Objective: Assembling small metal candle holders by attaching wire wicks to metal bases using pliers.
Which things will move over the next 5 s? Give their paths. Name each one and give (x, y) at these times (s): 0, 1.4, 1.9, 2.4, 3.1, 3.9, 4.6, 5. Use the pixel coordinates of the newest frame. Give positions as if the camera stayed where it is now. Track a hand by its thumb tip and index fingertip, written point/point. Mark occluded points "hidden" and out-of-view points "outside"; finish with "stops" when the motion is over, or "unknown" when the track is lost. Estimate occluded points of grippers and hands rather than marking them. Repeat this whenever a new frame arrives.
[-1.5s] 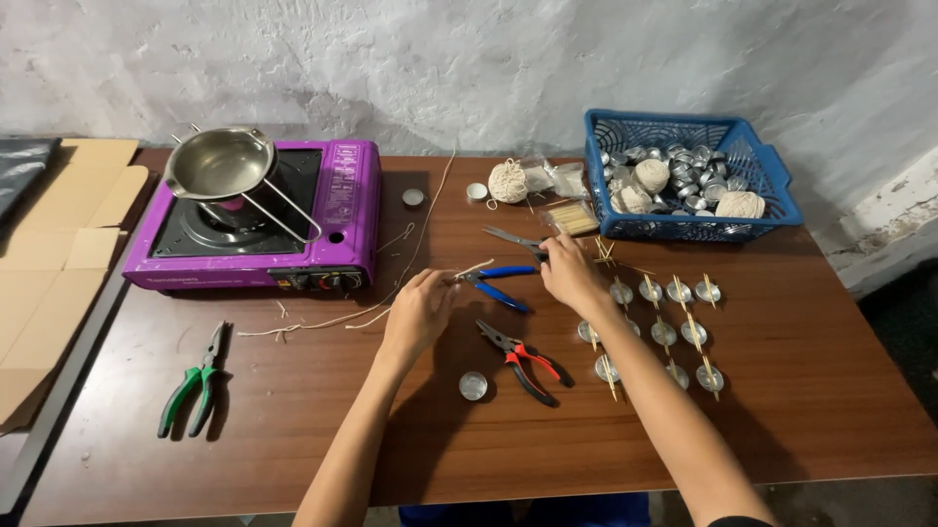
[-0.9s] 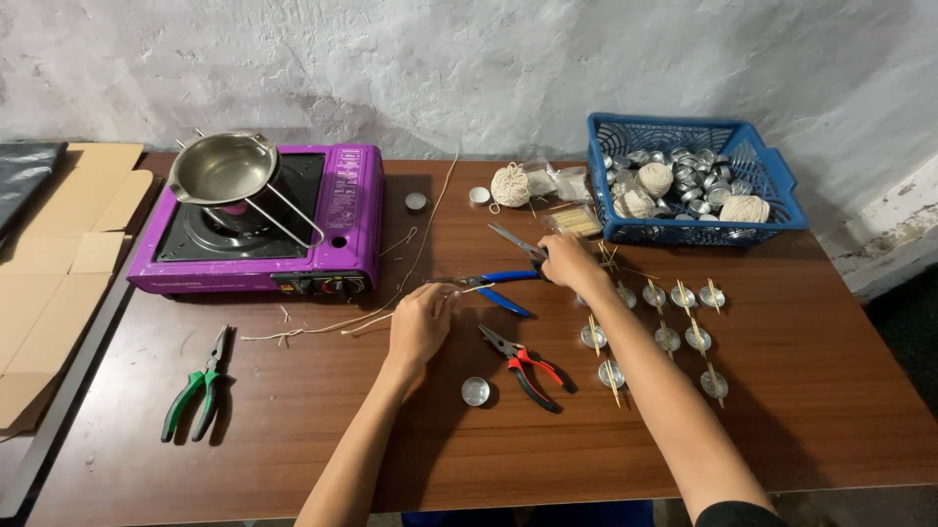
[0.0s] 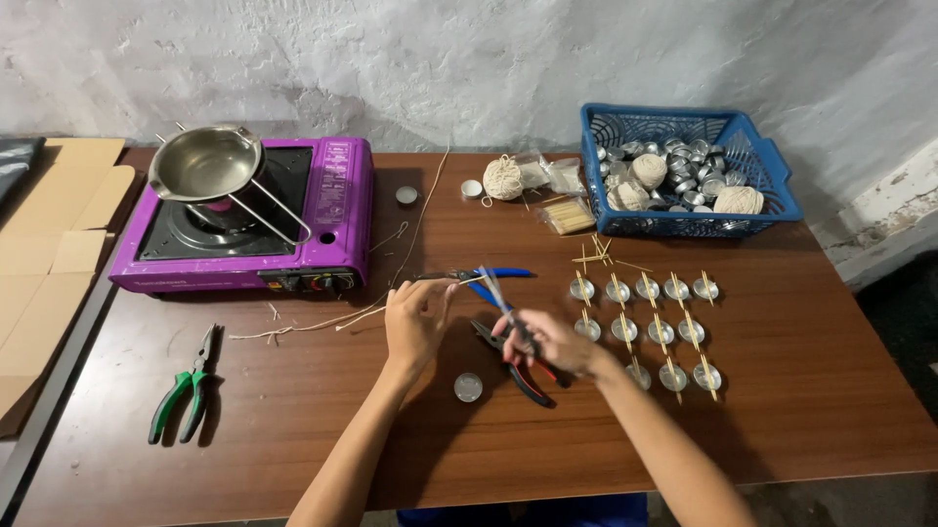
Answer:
black-handled scissors: (507, 310) (500, 299) (501, 320) (515, 247) (515, 247) (526, 251) stops
length of cream wick string: (378, 309) (358, 321) (387, 318) stops
red and black pliers: (516, 366) (516, 366) (516, 366) (516, 366) (516, 366) (541, 344) (525, 306) (543, 388)
wooden wick-holder stick: hidden hidden hidden hidden hidden (496, 338) (490, 329) (496, 309)
short cut wick piece: hidden hidden hidden (446, 282) (450, 286) (452, 288) (461, 289) (485, 303)
left hand: (457, 285)/(456, 287) (428, 292)/(427, 277) (478, 304)/(473, 300) (445, 286)/(445, 283) (451, 289)/(450, 285) (455, 291)/(453, 287) (462, 295)/(463, 286) (484, 313)/(481, 304)
right hand: (508, 335)/(499, 331) (518, 329)/(514, 321) (523, 346)/(517, 320) (531, 271)/(529, 252) (526, 273)/(529, 274) (531, 370)/(559, 357) (504, 335)/(508, 332) (507, 320)/(506, 317)

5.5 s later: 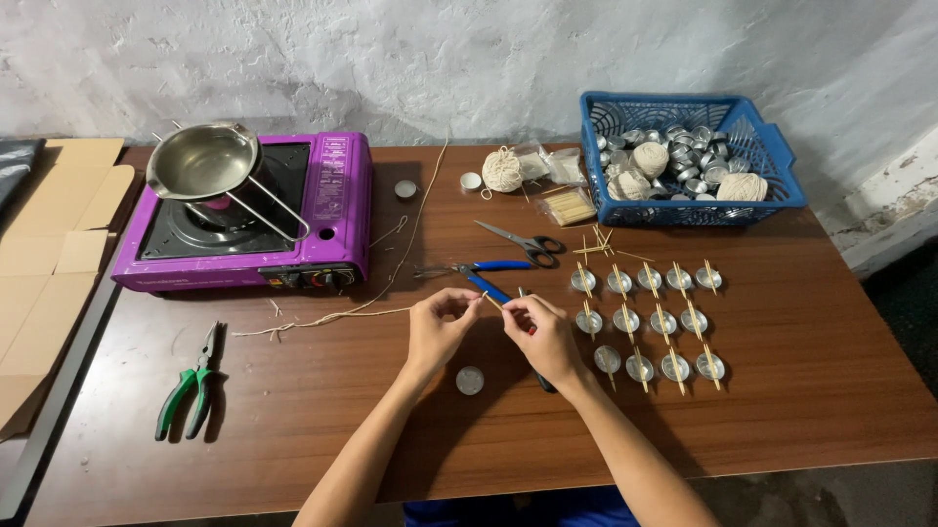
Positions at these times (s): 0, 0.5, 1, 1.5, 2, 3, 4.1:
short cut wick piece: (482, 296) (482, 296) (481, 296) (492, 306) stops
left hand: (481, 303)/(478, 295) (483, 305)/(477, 296) (483, 305)/(467, 293) (492, 315)/(474, 295) (502, 313)/(484, 289) (497, 309)/(495, 314) (498, 313)/(491, 316)

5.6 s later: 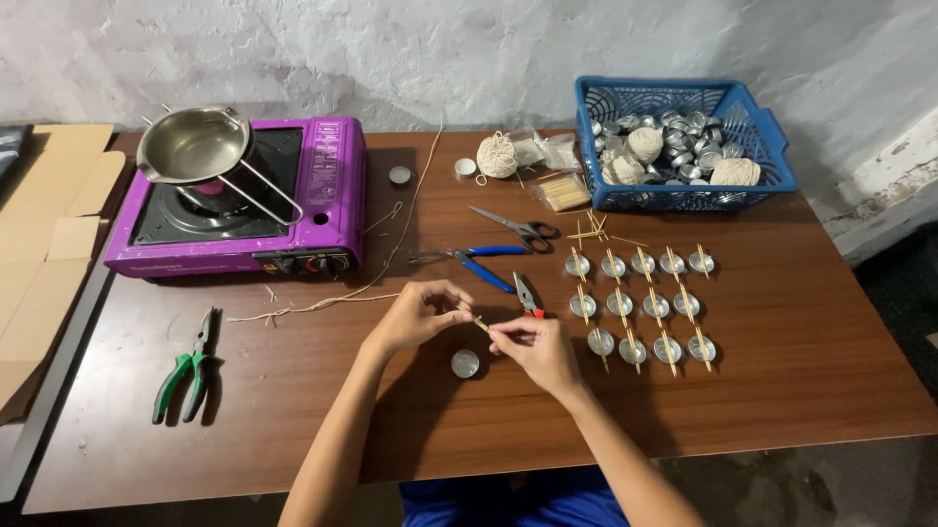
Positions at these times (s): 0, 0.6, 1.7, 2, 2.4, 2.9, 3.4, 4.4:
small metal tealight cup: (465, 363) (465, 365) (465, 363) (468, 365) (470, 365) (602, 306) (730, 301) (719, 306)
wooden wick-holder stick: (482, 325) (469, 360) (467, 366) (468, 366) (471, 366) (601, 306) (731, 303) (720, 308)
left hand: (471, 319)/(471, 303) (471, 387)/(454, 383) (465, 394)/(446, 376) (462, 384)/(457, 351) (465, 384)/(463, 359) (497, 348)/(495, 332) (518, 311)/(503, 314) (520, 291)/(518, 286)
right hand: (492, 338)/(490, 326) (473, 349)/(471, 350) (490, 356)/(474, 332) (479, 384)/(461, 337) (479, 378)/(464, 333) (613, 325)/(599, 274) (741, 317)/(738, 273) (757, 281)/(760, 247)

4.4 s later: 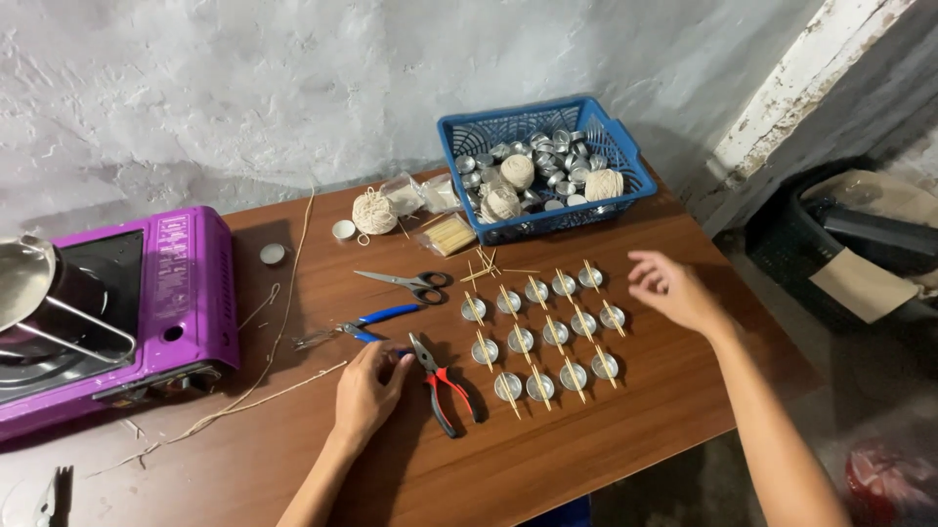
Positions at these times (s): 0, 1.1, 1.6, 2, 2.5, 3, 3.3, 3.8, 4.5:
black-handled scissors: (409, 283) (409, 283) (409, 283) (409, 283) (409, 283) (409, 283) (409, 283) (405, 284) (385, 293)
length of cream wick string: (278, 394) (278, 394) (278, 394) (278, 394) (278, 394) (242, 400) (243, 400) (240, 407) (238, 406)
small metal tealight cup: hidden (536, 188) (530, 175) (533, 173) (492, 201) (397, 406) (383, 421) stops
left hand: (408, 358)/(406, 352) (400, 338)/(398, 341) (399, 339)/(399, 343) (398, 338)/(394, 336) (315, 357)/(312, 347) (337, 365)/(323, 362) (332, 364)/(324, 361) (325, 352)/(323, 346) (317, 350)/(313, 347)
right hand: (635, 292)/(631, 258) (530, 187)/(533, 193) (534, 172)/(532, 166) (526, 169)/(532, 156) (481, 212)/(480, 190) (396, 423)/(390, 397) (379, 429)/(375, 397) (433, 303)/(431, 294) (400, 325)/(396, 297)

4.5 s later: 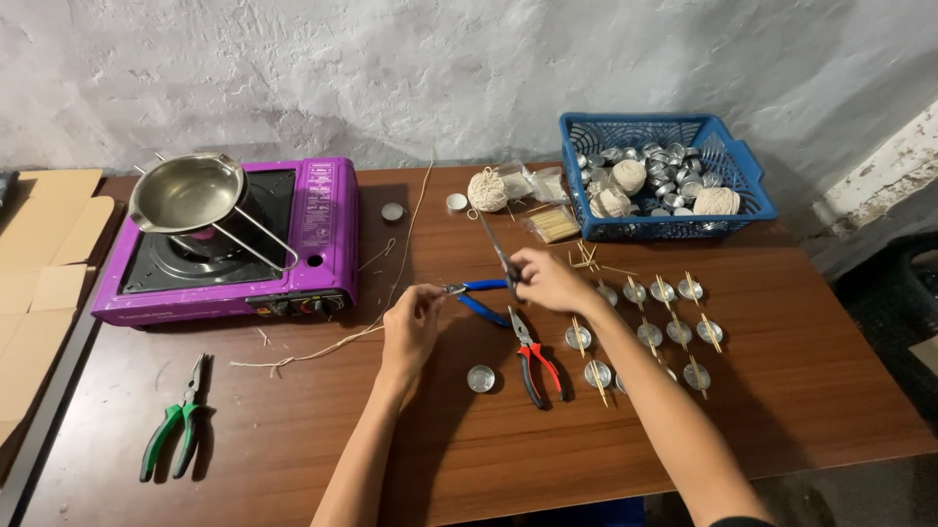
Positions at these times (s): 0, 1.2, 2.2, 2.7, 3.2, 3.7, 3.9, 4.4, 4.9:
black-handled scissors: (504, 261) (491, 331) (490, 337) (489, 346) (526, 291) (534, 253) (521, 245) (505, 252) (512, 255)
length of cream wick string: (375, 329) (394, 330) (392, 333) (391, 335) (355, 321) (370, 323) stops
short cut wick piece: hidden hidden hidden hidden (478, 333) (480, 337) (475, 330) (462, 316) (473, 324)
left hand: (440, 298)/(438, 294) (471, 314)/(469, 312) (470, 325)/(469, 321) (472, 330)/(469, 329) (435, 321)/(429, 312) (475, 341)/(474, 334) (472, 340)/(464, 330) (461, 315)/(464, 311) (475, 329)/(471, 311)
right hand: (511, 293)/(508, 268) (477, 355)/(484, 359) (482, 366)/(495, 375) (482, 374)/(492, 381) (525, 334)/(528, 315) (549, 277)/(540, 263) (535, 266)/(530, 256) (514, 271)/(513, 265) (479, 326)/(477, 323)

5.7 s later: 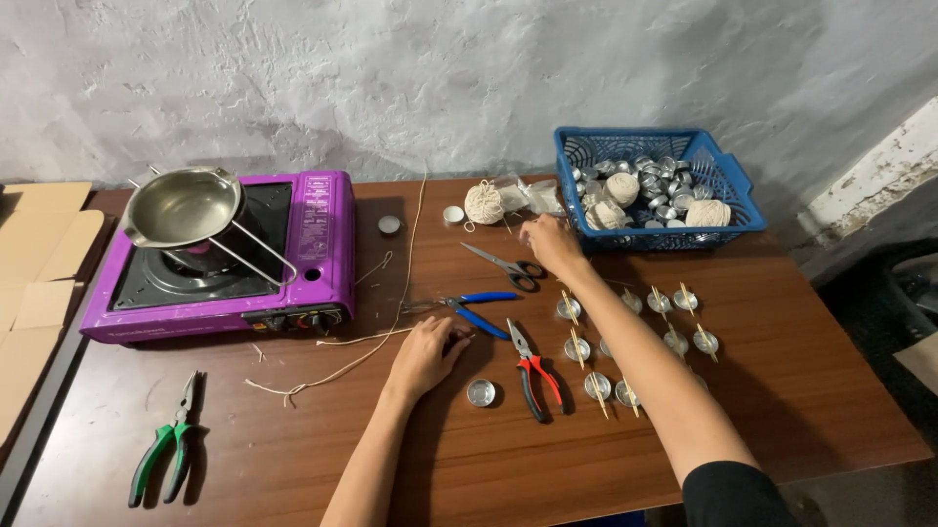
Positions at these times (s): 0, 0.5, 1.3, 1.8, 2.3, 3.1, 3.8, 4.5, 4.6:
wooden wick-holder stick: hidden hidden hidden hidden hidden hidden hidden (515, 259) (509, 292)
right hand: (530, 243)/(525, 243) (528, 241)/(526, 244) (529, 235)/(530, 242) (529, 232)/(530, 240) (535, 233)/(536, 244) (533, 243)/(527, 241) (520, 243)/(523, 241) (518, 242)/(518, 245) (516, 270)/(513, 275)

